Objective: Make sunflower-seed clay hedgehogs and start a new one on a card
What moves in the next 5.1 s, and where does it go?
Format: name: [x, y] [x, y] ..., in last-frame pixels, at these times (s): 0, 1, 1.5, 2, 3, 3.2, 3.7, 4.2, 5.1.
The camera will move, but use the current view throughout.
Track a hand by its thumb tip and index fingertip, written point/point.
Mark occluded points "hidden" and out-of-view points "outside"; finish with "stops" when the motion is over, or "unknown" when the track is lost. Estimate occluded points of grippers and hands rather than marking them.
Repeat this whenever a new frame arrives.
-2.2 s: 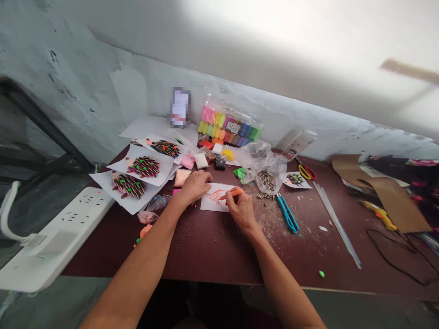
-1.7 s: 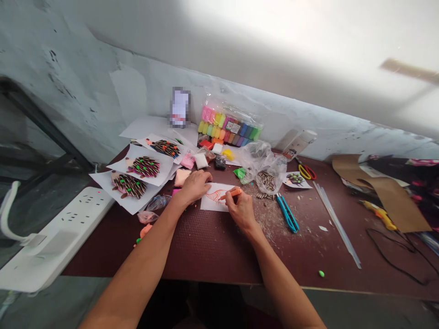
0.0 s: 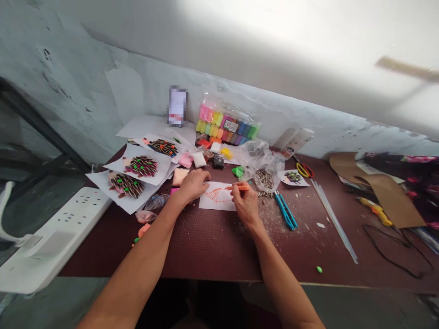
orange marker pen: [238, 188] [243, 185] [244, 178] [244, 179] [232, 186] stops
right hand: [233, 184]/[230, 190] [236, 182]/[232, 181] [234, 172]/[236, 183] [237, 175]/[236, 178] [224, 184]/[222, 188] stops

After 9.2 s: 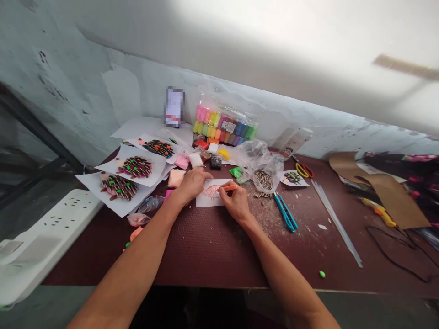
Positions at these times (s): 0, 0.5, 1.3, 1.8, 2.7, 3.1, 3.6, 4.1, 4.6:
orange marker pen: [228, 187] [229, 188] [229, 188] [232, 191] [230, 186] [233, 184] [235, 182] [231, 185] [230, 185]
right hand: [220, 188]/[218, 193] [222, 188]/[220, 193] [222, 187]/[220, 193] [225, 189]/[223, 194] [223, 185]/[221, 188] [226, 182]/[224, 184] [230, 180]/[225, 183] [226, 183]/[221, 186] [224, 184]/[220, 187]

